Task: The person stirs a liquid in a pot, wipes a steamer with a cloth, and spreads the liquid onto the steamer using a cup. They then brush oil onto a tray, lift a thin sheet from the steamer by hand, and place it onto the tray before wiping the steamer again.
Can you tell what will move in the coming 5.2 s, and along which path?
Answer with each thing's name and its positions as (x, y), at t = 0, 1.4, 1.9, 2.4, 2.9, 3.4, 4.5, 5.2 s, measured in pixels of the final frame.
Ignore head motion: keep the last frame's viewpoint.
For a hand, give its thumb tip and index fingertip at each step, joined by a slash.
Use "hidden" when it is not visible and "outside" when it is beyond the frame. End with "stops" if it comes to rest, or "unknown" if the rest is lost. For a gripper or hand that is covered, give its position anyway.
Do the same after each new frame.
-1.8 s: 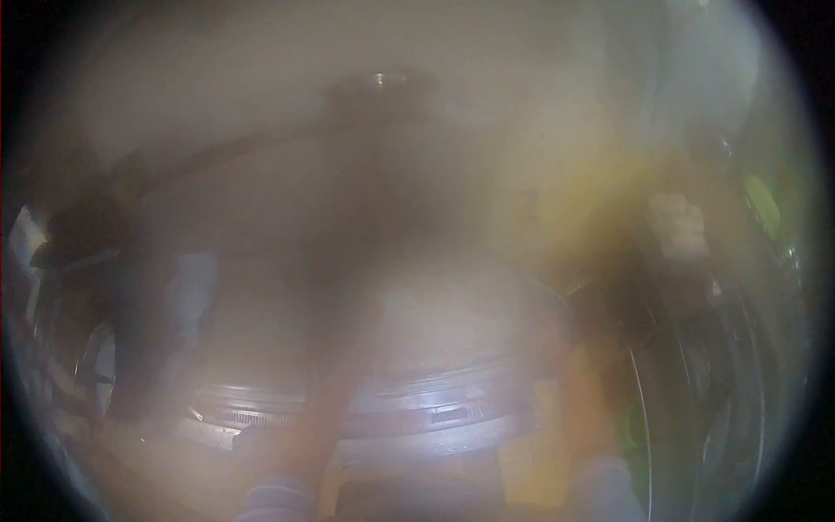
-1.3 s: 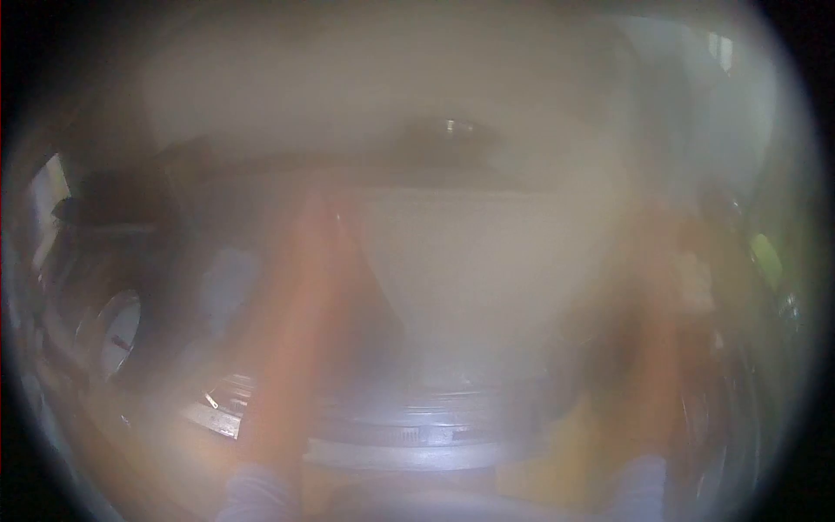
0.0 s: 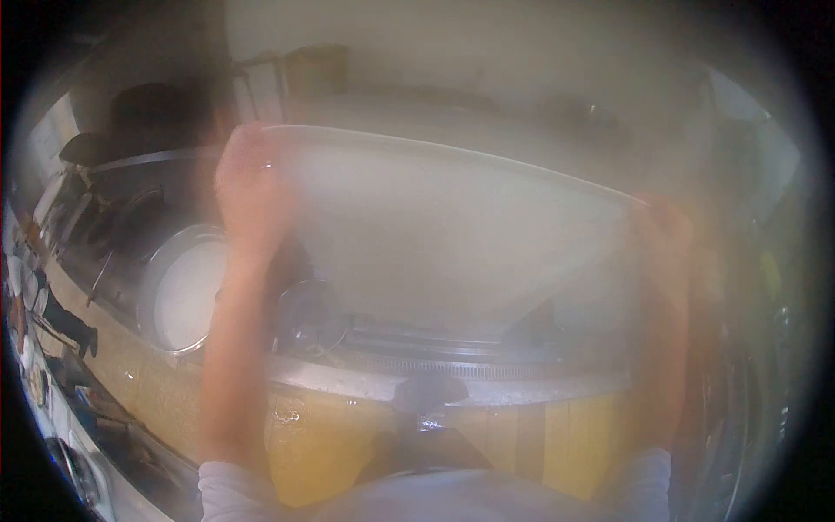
white steamer cloth: (450, 235) (430, 303) (431, 296) (427, 290) (420, 294) (429, 277) (434, 268) (429, 267)
left hand: (273, 143)/(278, 134) (372, 227)/(370, 225) (373, 212)/(371, 210) (368, 207)/(365, 201) (370, 221)/(375, 210) (368, 221)/(376, 211) (415, 306)/(417, 293) (391, 318)/(393, 308)
right hand: (638, 207)/(635, 207) (497, 251)/(502, 252) (496, 236)/(501, 237) (463, 232)/(470, 229) (382, 214)/(380, 213) (361, 319)/(364, 320) (491, 257)/(495, 257) (485, 287)/(499, 260)

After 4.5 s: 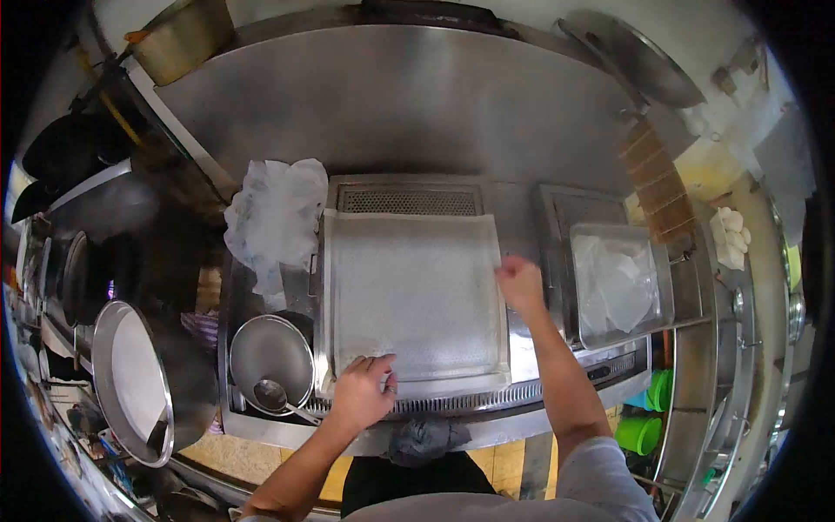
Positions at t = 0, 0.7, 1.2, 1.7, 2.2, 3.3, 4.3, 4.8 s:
white steamer cloth: (415, 298) (408, 296) (397, 301) (412, 298) (403, 295) stops
wooden-handled metal ladle: (159, 428) (159, 428) (159, 428) (159, 428) (159, 428) (145, 427) (163, 431) (154, 409)
left hand: (390, 379)/(391, 360) (362, 393)/(361, 379) (295, 351)/(293, 339) (343, 382)/(344, 363) (427, 413)/(429, 396) (147, 495)/(136, 484) (150, 476)/(144, 468) (150, 475)/(144, 468)
right hand: (498, 271)/(503, 266) (489, 308)/(508, 269) (380, 357)/(382, 350) (448, 371)/(448, 368) (590, 334)/(594, 328) (135, 463)/(125, 458) (163, 479)/(150, 461) (135, 455)/(141, 447)

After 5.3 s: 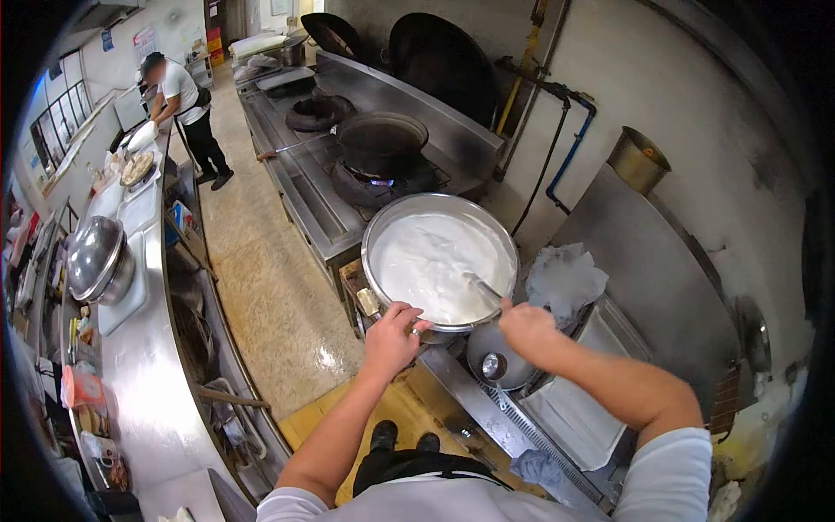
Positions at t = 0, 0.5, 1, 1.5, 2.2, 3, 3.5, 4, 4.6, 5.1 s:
wooden-handled metal ladle: (487, 291) (471, 302) (498, 306) (477, 309) (491, 297) (526, 241) (454, 206) (379, 198) (340, 249) (350, 255)
metal measuring cup: (493, 365) (493, 365) (493, 365) (493, 365) (493, 366) (493, 367) (495, 359) (539, 258) (460, 224) (433, 257)
left hand: (427, 324)/(419, 313) (426, 322)/(420, 312) (427, 325)/(420, 314) (432, 324)/(424, 315) (483, 345)/(482, 322) (548, 259)/(565, 257) (455, 181)/(456, 173) (358, 173)/(356, 167) (346, 234)/(342, 231) (361, 247)/(361, 240)
right hand: (513, 327)/(512, 311) (500, 327)/(501, 315) (519, 311)/(533, 315) (504, 331)/(505, 344) (535, 372)/(531, 354) (500, 389)/(506, 394) (500, 380)/(500, 380) (538, 284)/(530, 286) (473, 242)/(475, 240) (451, 277)/(452, 275)

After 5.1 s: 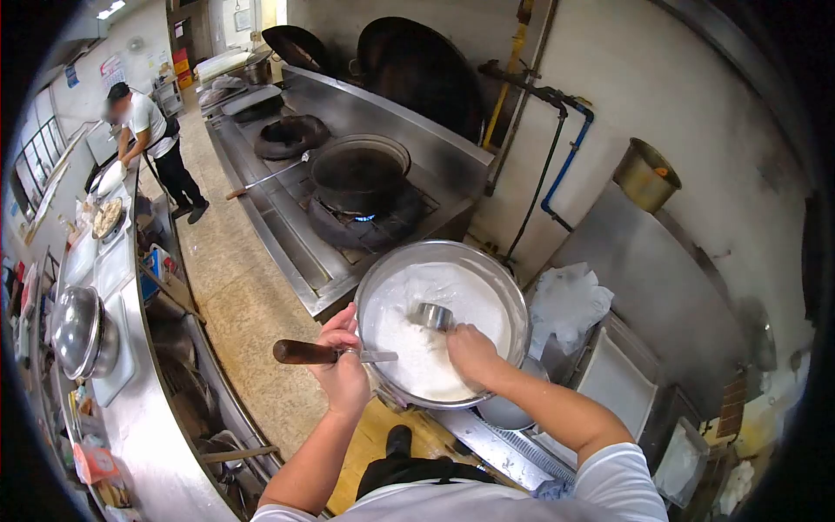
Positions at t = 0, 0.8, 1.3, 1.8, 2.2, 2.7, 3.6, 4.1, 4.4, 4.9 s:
wooden-handled metal ladle: (342, 354) (352, 359) (374, 373) stops
metal measuring cup: (433, 317) (450, 291) (462, 297) (586, 338) (654, 393) (646, 413) (631, 430) (651, 398) (668, 388) (680, 413)
left hand: (354, 344)/(353, 343) (369, 348)/(365, 341) (377, 392)/(356, 378) (526, 423)/(521, 417) (593, 435)/(592, 429) (590, 451)/(589, 445) (569, 437)/(568, 432) (576, 438)/(576, 429) (600, 443)/(597, 420) (623, 393)/(612, 369)
right hand: (457, 345)/(457, 341) (459, 313)/(462, 313) (481, 317)/(480, 324) (588, 363)/(579, 362) (642, 416)/(638, 415) (633, 428)/(630, 430) (621, 451)/(620, 446) (636, 418)/(638, 410) (647, 414)/(652, 402) (650, 441)/(650, 433)

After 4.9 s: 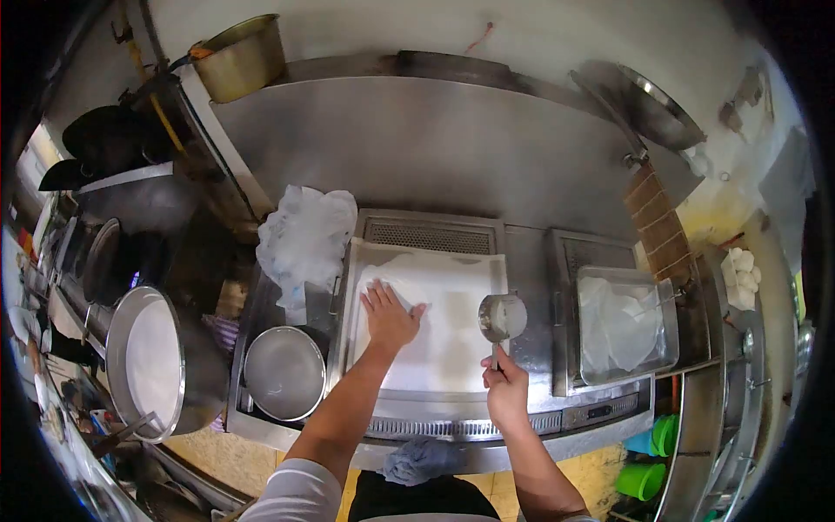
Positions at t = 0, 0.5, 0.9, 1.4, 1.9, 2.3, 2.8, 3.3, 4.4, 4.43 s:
metal measuring cup: (502, 317) (520, 333) (492, 335) (316, 350) (93, 351) (196, 360) (279, 393) stops
left hand: (420, 306)/(384, 285) (489, 306)/(463, 276) (406, 346)/(392, 329) (284, 415)/(281, 410) (201, 474)/(193, 467) (197, 512)/(191, 506) outside outside unknown
right hand: (491, 367)/(485, 354) (512, 385)/(503, 376) (490, 391)/(481, 372) (347, 408)/(332, 384) (127, 396)/(109, 377) (205, 393)/(200, 387) (293, 413)/(291, 403) outside unknown

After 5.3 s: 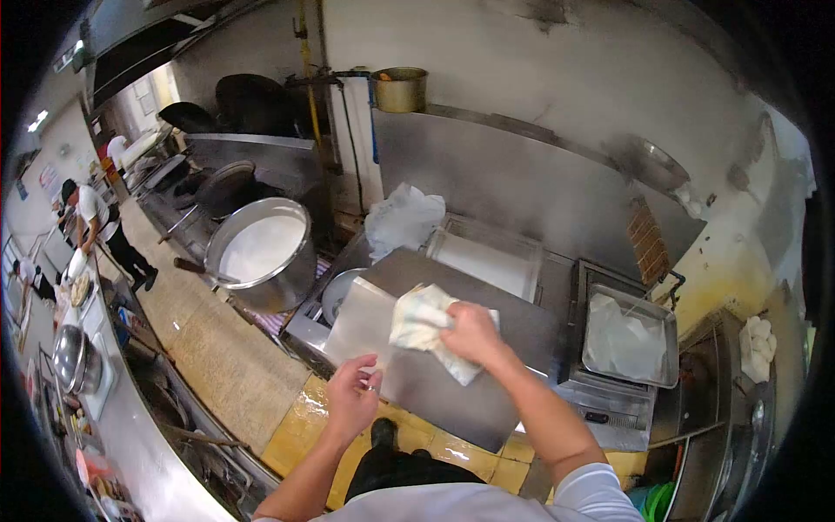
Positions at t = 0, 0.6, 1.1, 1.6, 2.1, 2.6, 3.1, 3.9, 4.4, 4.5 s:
steel steamer lid: (441, 342) (484, 282) (478, 286) stops
small off-white rag: (433, 328) (488, 253) (480, 254) (477, 256) (475, 264) stops
orange-handled brush: (385, 77) (385, 77) (385, 77) (385, 77) (385, 77) (385, 77) (385, 77) (376, 58) (365, 58) (364, 57)
left hand: (376, 375)/(372, 359) (373, 302)/(374, 294) (368, 284)/(370, 276) (382, 281)/(385, 273) (386, 289)/(388, 280) (375, 269)/(375, 263) (345, 201)/(346, 194) (339, 228)/(340, 224) stops
right hand: (446, 333)/(449, 318) (489, 248)/(500, 249) (480, 248)/(493, 250) (477, 244)/(490, 249) (476, 251)/(489, 246) (386, 266)/(388, 266) (371, 89)/(377, 86) (377, 49)/(381, 48) (366, 48)/(372, 47) (366, 45)/(372, 45)

